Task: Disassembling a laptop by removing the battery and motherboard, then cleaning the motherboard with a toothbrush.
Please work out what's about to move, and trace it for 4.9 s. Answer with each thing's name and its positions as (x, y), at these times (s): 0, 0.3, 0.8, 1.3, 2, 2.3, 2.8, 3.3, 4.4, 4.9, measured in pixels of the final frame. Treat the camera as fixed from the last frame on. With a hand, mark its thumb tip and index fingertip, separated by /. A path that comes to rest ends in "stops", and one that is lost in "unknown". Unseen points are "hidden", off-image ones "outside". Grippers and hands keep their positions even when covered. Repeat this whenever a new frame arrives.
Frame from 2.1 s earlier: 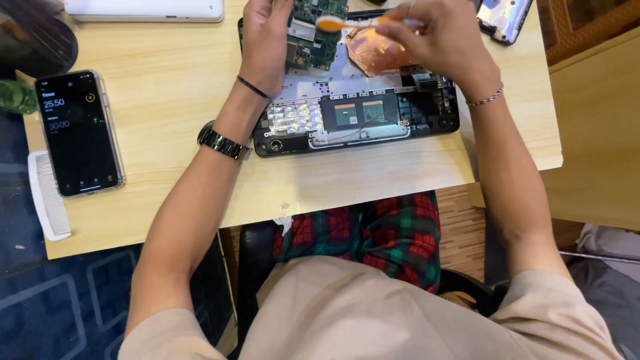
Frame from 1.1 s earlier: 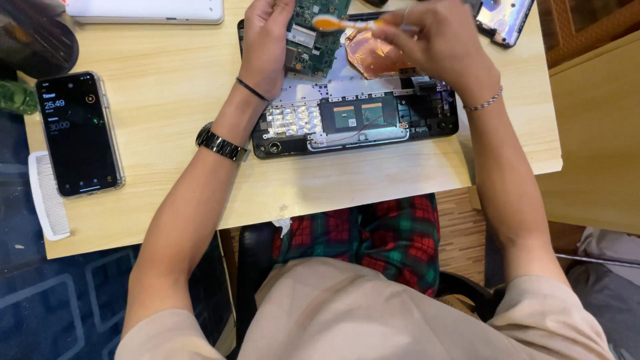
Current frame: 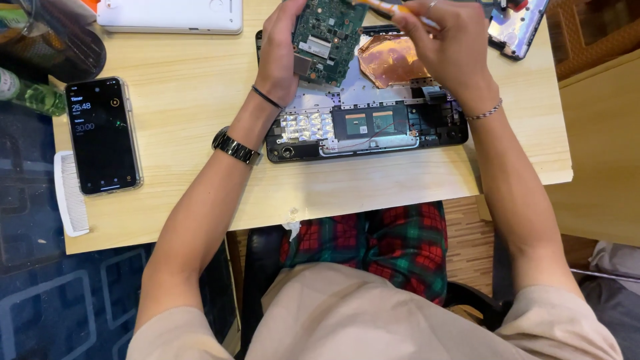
green laptop motherboard: (329, 28) (332, 26) (332, 27) (341, 24) (356, 23) (356, 22) (352, 25) stops
orange and white toothbrush: (398, 10) (388, 32) (403, 12) (383, 15) outside outside (382, 0) (388, 4) outside outside
left hand: outside outside/(317, 2) outside/(312, 19) (311, 1)/(315, 24) (332, 11)/(347, 5) (333, 12)/(346, 11) (332, 13)/(344, 10) (331, 15)/(344, 6) (328, 11)/(338, 15) (329, 11)/(339, 20)
right hand: (387, 31)/(397, 23) (393, 31)/(399, 25) (414, 4)/(421, 19) (391, 18)/(397, 17) (400, 3)/(410, 16) outside (393, 14)/(394, 5) (400, 3)/(401, 2) outside outside

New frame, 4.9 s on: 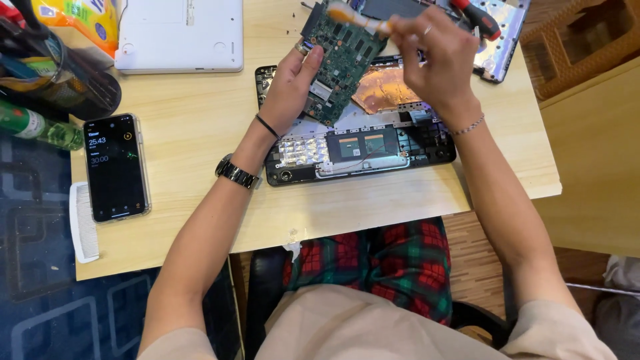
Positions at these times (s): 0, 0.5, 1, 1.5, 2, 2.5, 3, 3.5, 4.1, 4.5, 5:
green laptop motherboard: (340, 60) (342, 59) (339, 58) (340, 57) (338, 60) (338, 56) (339, 56) (320, 39) (288, 26) (292, 30) (295, 35)
orange and white toothbrush: (382, 27) (407, 14) (394, 18) (397, 12) (369, 24) (351, 44) (360, 41) (358, 63) (361, 54) (354, 55) (357, 66)
left hand: (319, 50)/(329, 57) (320, 50)/(329, 57) (318, 50)/(330, 48) (320, 49)/(326, 60) (321, 50)/(329, 55) (322, 49)/(327, 57) (322, 49)/(323, 64) (288, 34)/(292, 27) (285, 33)/(275, 33) (275, 37)/(262, 18) (277, 34)/(266, 16)
right hand: (395, 26)/(396, 26) (392, 26)/(394, 26) (386, 28)/(388, 26) (389, 28)/(385, 27) (377, 31)/(380, 29) (364, 45)/(363, 39) (375, 40)/(375, 31) (377, 50)/(375, 48) (370, 58)/(369, 58) (364, 63)/(357, 61) (369, 61)/(365, 61)

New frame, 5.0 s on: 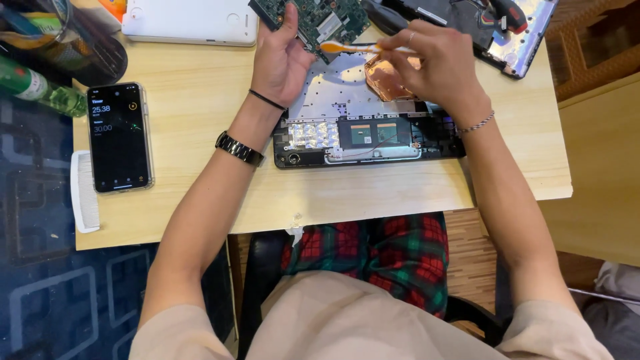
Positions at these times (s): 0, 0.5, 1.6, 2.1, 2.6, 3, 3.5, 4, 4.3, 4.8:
green laptop motherboard: (312, 10) (310, 7) (315, 10) (316, 17) (314, 20) (358, 61) (373, 22) (346, 3) (349, 7) (347, 11)
orange and white toothbrush: (375, 49) (387, 42) (400, 29) (410, 21) (431, 3) (427, 28) (458, 6) (400, 14) (397, 26) (413, 5)
left hand: (293, 8)/outside (292, 11)/outside (296, 11)/outside (304, 17)/outside (296, 8)/outside (356, 78)/(373, 70) (337, 31)/(342, 4) (316, 29)/(303, 6) (318, 30)/(309, 2) (319, 31)/outside
right hand: (389, 45)/(384, 44) (400, 35)/(400, 32) (411, 17)/(417, 17) (411, 18)/(417, 19) (439, 2)/(444, 6) (380, 51)/(381, 29) (423, 6)/(428, 22) (423, 13)/(413, 3) (415, 15)/(411, 9) (433, 4)/(424, 4)

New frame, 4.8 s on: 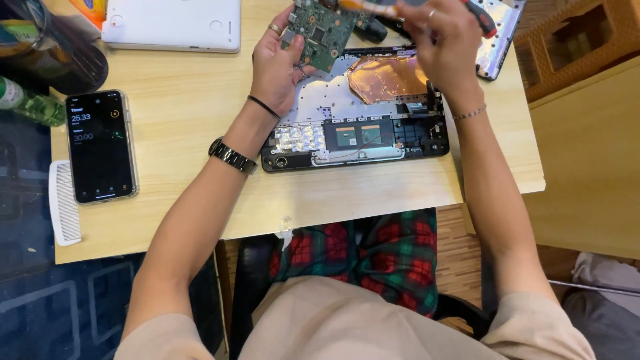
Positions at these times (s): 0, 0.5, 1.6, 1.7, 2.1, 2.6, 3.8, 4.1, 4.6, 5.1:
green laptop motherboard: (330, 18) (339, 17) (355, 28) (354, 24) (351, 26) (353, 25) (338, 50) (339, 32) (294, 39) (269, 39)
orange and white toothbrush: (392, 11) (387, 1) (384, 18) (372, 33) (392, 10) (392, 34) (432, 8) (438, 51) (363, 84) (376, 53)
left hand: (303, 37)/(293, 7) (308, 37)/(302, 4) (319, 48)/(321, 11) (318, 45)/(319, 11) (313, 45)/(316, 16) (312, 41)/(314, 13) (289, 21)/(296, 0) (287, 8)/outside (332, 45)/(307, 9) (296, 24)/(270, 26)
right hand: (411, 10)/(402, 10) (390, 14)/(386, 11) (389, 27)/(387, 24) (388, 29)/(390, 29) (397, 24)/(400, 32) (406, 30)/(404, 28) (428, 20)/(399, 10) (381, 54)/(386, 67) (358, 57)/(351, 47) (374, 56)/(395, 51)

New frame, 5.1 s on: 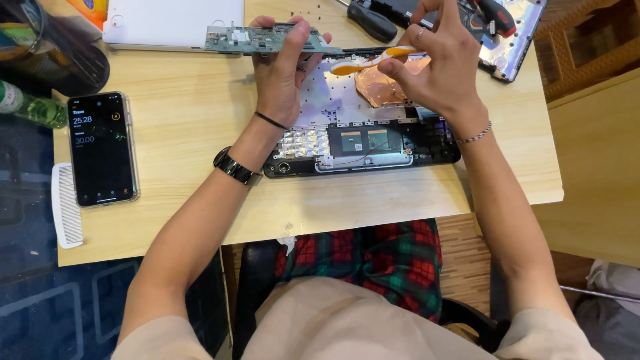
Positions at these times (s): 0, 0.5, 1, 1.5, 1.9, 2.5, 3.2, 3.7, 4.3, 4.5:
green laptop motherboard: (272, 40) (275, 41) (278, 39) (276, 42) (277, 41) (275, 35) (277, 40) (273, 26) (305, 52) (305, 52)
orange and white toothbrush: (385, 56) (386, 52) (389, 45) (396, 48) (401, 50) (395, 41) (398, 41) (402, 44) (378, 61) (381, 82)
left hand: (300, 25)/(273, 26) (308, 31)/(278, 26) (308, 32)/(286, 27) (307, 32)/(281, 27) (307, 32)/(276, 24) (310, 36)/(279, 28) (308, 36)/(279, 28) (299, 33)/(312, 35) (315, 68)/(353, 36) (311, 66)/(314, 63)
right hand: (382, 59)/(405, 53) (390, 53)/(413, 41) (383, 56)/(406, 42) unknown

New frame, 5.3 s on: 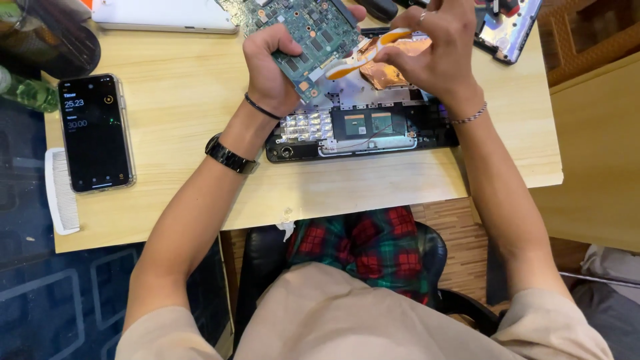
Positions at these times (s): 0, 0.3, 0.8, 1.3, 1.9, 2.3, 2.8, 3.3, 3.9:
green laptop motherboard: (295, 30) (286, 23) (288, 26) (292, 26) (292, 22) (301, 17) outside (284, 21) (246, 4)
orange and white toothbrush: (376, 48) (387, 37) (385, 28) (382, 40) (394, 32) (381, 41) (370, 28) (367, 24) (361, 20)
left hand: (294, 43)/(301, 38) (288, 37)/(327, 13) (295, 49)/(323, 32) (288, 43)/(269, 58) (294, 46)/(289, 66) (304, 53)/(305, 49) (295, 39)/outside (304, 53)/(316, 68) (285, 40)/(282, 37)
right hand: (377, 43)/(404, 30) (383, 38)/(407, 21) (380, 35)/(398, 24) (380, 42)/(397, 24) (385, 41)/(402, 21) (375, 38)/(401, 22) (368, 33)/(383, 40) (364, 35)/(380, 41) (371, 32)/(372, 22)

